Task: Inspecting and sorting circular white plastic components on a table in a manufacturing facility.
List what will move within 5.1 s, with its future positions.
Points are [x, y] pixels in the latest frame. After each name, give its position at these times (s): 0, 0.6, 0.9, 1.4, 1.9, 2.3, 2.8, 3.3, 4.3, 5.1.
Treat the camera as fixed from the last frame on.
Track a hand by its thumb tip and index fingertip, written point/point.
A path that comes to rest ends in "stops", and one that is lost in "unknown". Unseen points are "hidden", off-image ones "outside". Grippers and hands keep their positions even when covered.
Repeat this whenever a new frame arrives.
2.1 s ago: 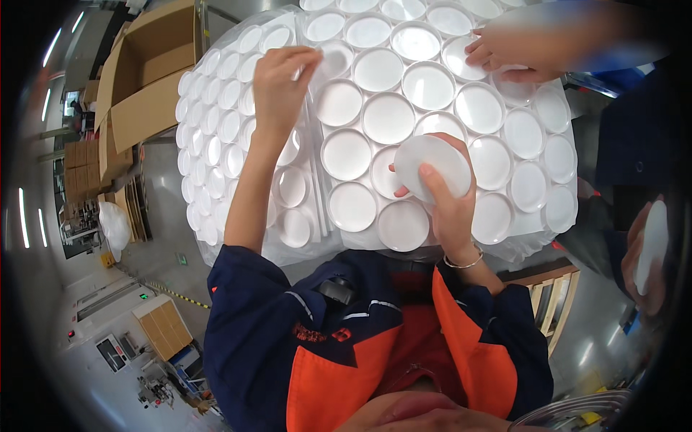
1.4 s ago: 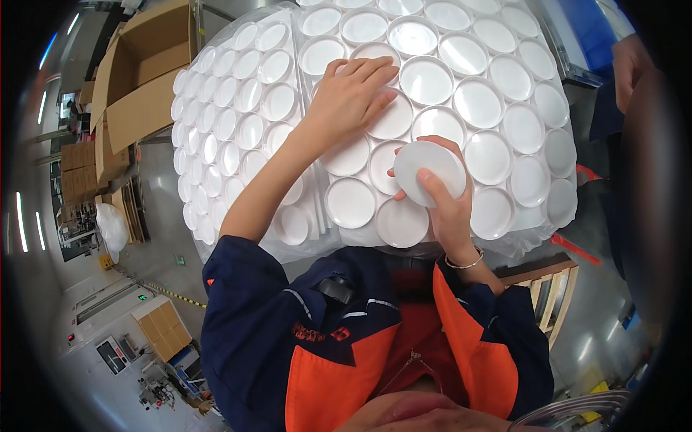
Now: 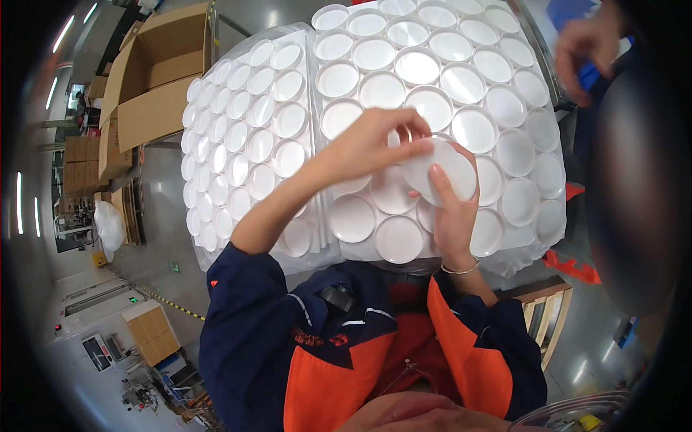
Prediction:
stack of white round liners: [443, 175] [441, 181] [445, 178] [429, 180] [429, 176] [418, 180] [419, 189] [439, 183] [544, 236] hidden
thin white round liner: [432, 167] [416, 63] stops
thin white round liner: hidden hidden [437, 172] [337, 43] stops
thin white round liner: hidden hidden hidden hidden [415, 166] [332, 15] [333, 15] [335, 14] hidden hidden
thin white round liner: hidden hidden hidden hidden hidden hidden hidden [412, 150] [330, 15] hidden
left hand: [421, 138]/[422, 132] [435, 99]/[428, 80] [432, 161]/[432, 150] [337, 54]/[334, 57] [403, 151]/[414, 135] [332, 22]/[328, 21] [353, 19]/[336, 18] [400, 125]/[404, 121] [345, 18]/[340, 14] [311, 107]/[309, 93]
right hand: [440, 165]/[445, 141] [440, 177]/[439, 144] [442, 168]/[444, 143] [427, 175]/[425, 141] [422, 167]/[427, 141] [415, 171]/[412, 151] [416, 182]/[412, 159] [433, 171]/[433, 150] [553, 223]/[574, 191] [608, 200]/[591, 177]

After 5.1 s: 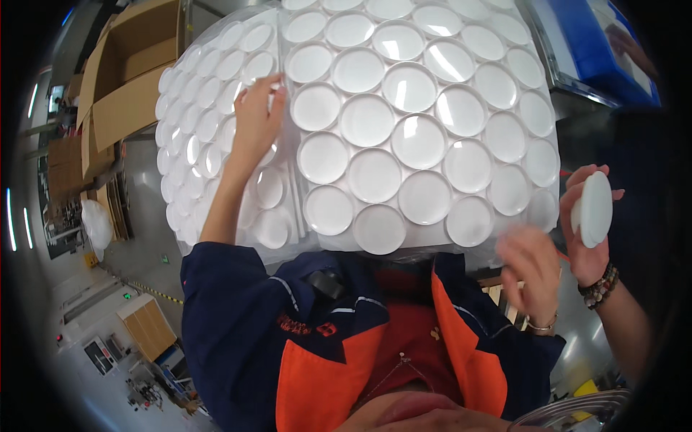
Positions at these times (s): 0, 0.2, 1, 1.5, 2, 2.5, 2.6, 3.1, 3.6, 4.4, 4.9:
white sheet covered with round lids: [410, 86] [410, 86] [430, 101] [400, 97] [394, 96] [424, 103] [425, 103] [424, 104] [430, 107] [409, 99] [432, 102]
left hand: [283, 89]/[281, 75] [282, 88]/[283, 76] outside outside outside outside outside outside outside outside outside
right hand: [605, 194]/[589, 169] [555, 207]/[572, 176] [554, 220]/[547, 217] [547, 210]/[567, 195] [570, 212]/[575, 214] [549, 230]/[552, 221] [544, 227]/[553, 220] [543, 202]/[549, 210] [554, 216]/[548, 225] [558, 221]/[559, 209] [560, 218]/[551, 223]

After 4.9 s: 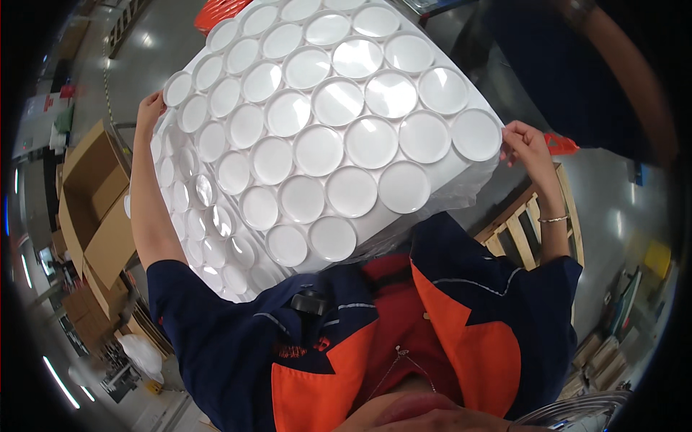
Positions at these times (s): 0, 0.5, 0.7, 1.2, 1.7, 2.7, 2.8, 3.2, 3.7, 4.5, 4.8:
white sheet covered with round lids: [328, 106] [322, 106] [313, 106] [324, 113] [302, 108] [276, 165] [269, 172] [238, 220] [217, 215] [228, 236] [220, 273]
left hand: [163, 90]/[169, 92] [157, 93]/[159, 92] [153, 95]/[155, 93] [156, 92]/[162, 92] [153, 76]/[157, 79] unknown
right hand: [503, 127]/[499, 137] [505, 128]/[498, 136] [501, 134]/[495, 136] [506, 127]/[504, 140] [521, 116]/[524, 130] [472, 93]/[469, 103] [437, 105]/[432, 112] [336, 228]/[343, 233] [323, 276]/[327, 276] [328, 264]/[333, 269] [319, 256]/[324, 262]

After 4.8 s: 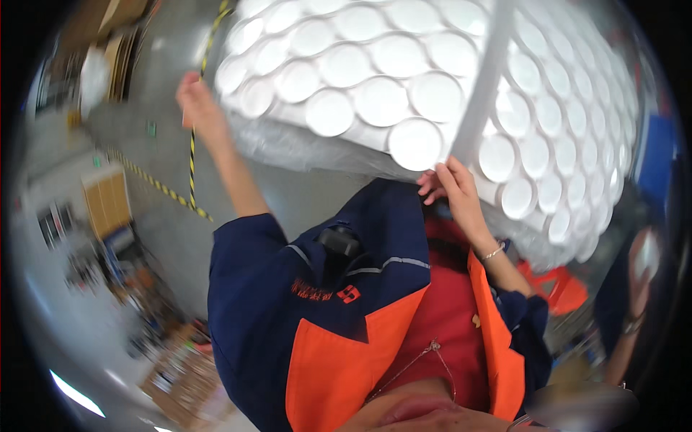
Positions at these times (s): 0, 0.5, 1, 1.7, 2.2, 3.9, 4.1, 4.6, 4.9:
white sheet covered with round lids: [362, 49] [341, 28] [352, 30] [365, 27] [356, 48] [381, 4] stops
stack of white round liners: hidden hidden hidden hidden hidden [624, 277] [606, 291] [532, 238] [524, 238]
left hand: [197, 81]/[189, 75] [230, 84]/[231, 85] [227, 69]/[234, 71] [228, 74]/[232, 72] [265, 99]/[236, 97] [510, 108]/[523, 96] [509, 121]/[521, 109] [524, 220]/[529, 205] [515, 199]/[528, 188]
right hand: [438, 163]/[428, 172] [450, 147]/[442, 156] [450, 142]/[442, 149] [444, 146]/[436, 155] [434, 155]/[426, 160] [636, 296]/[649, 262] [636, 292]/[632, 258] [525, 241]/[523, 207] [516, 236]/[523, 206]

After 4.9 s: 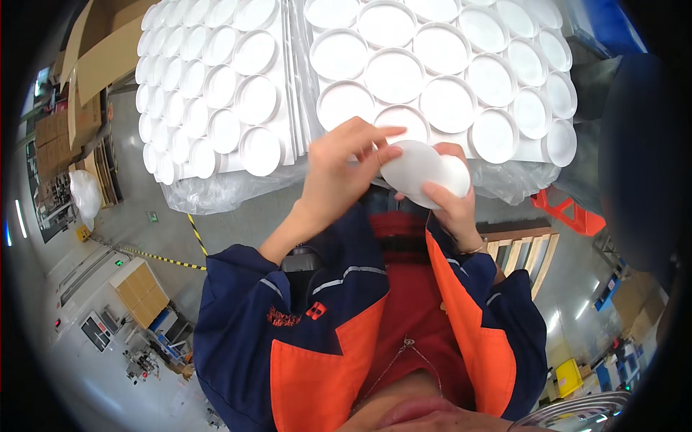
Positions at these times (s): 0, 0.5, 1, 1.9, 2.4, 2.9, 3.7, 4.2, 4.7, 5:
stack of white round liners: [443, 181] [460, 186] [438, 199] [413, 171] [418, 174] [421, 171] [450, 160] [443, 159] [440, 157] [430, 151]
thin white round liner: [411, 166] [398, 120] [401, 132] stops
thin white round liner: hidden hidden hidden hidden hidden hidden hidden hidden [420, 140] [332, 65]
left hand: [394, 150]/[400, 132] [376, 111]/[369, 108] [390, 169]/[417, 133] [322, 112]/[318, 109] [352, 146]/[362, 119] [360, 161]/[365, 123] [350, 79]/[351, 68] [403, 118]/[404, 88] [394, 120]/[394, 114] [325, 77]/[329, 70]
right hand: [428, 184]/[428, 150] [462, 195]/[467, 156] [434, 215]/[435, 169] [412, 181]/[411, 137] [416, 182]/[413, 142] [420, 177]/[418, 137] [445, 162]/[448, 123] [440, 161]/[438, 123] [428, 152]/[425, 113] [423, 153]/[420, 112]

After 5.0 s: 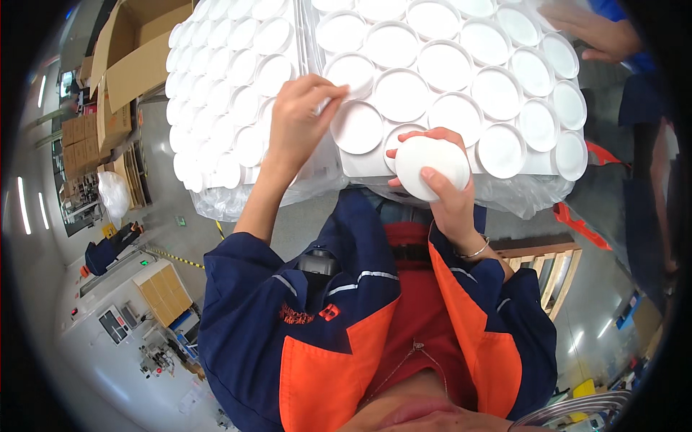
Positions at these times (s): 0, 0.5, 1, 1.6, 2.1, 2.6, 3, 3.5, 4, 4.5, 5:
stack of white round liners: [432, 167] [431, 168] [471, 183] [487, 192] [498, 188] [523, 211] [525, 199] [531, 204] [517, 186] [504, 182] [509, 175]
thin white round liner: [344, 86] [350, 73] stops
thin white round liner: hidden hidden [457, 170] [461, 118] [475, 116] [475, 116] [475, 116] [475, 116] hidden hidden hidden
thin white round liner: hidden hidden hidden hidden hidden hidden hidden hidden [505, 162] [501, 92] [504, 90]
left hand: [338, 98]/[341, 91] [370, 115]/[366, 81] [431, 154]/[431, 137] [437, 158]/[463, 129] [474, 161]/[476, 138] [479, 168]/[487, 158] [499, 172]/[511, 152] [522, 145]/[519, 134] [504, 143]/[502, 136] [488, 119]/[498, 107] [506, 123]/[515, 102]
right hand: [426, 169]/[424, 130] [424, 168]/[422, 131] [454, 180]/[462, 147] [486, 193]/[490, 158] [497, 188]/[508, 158] [525, 214]/[540, 180] [521, 205]/[538, 174] [530, 203]/[545, 172] [512, 177]/[528, 147] [505, 183]/[514, 151] [512, 175]/[523, 142]

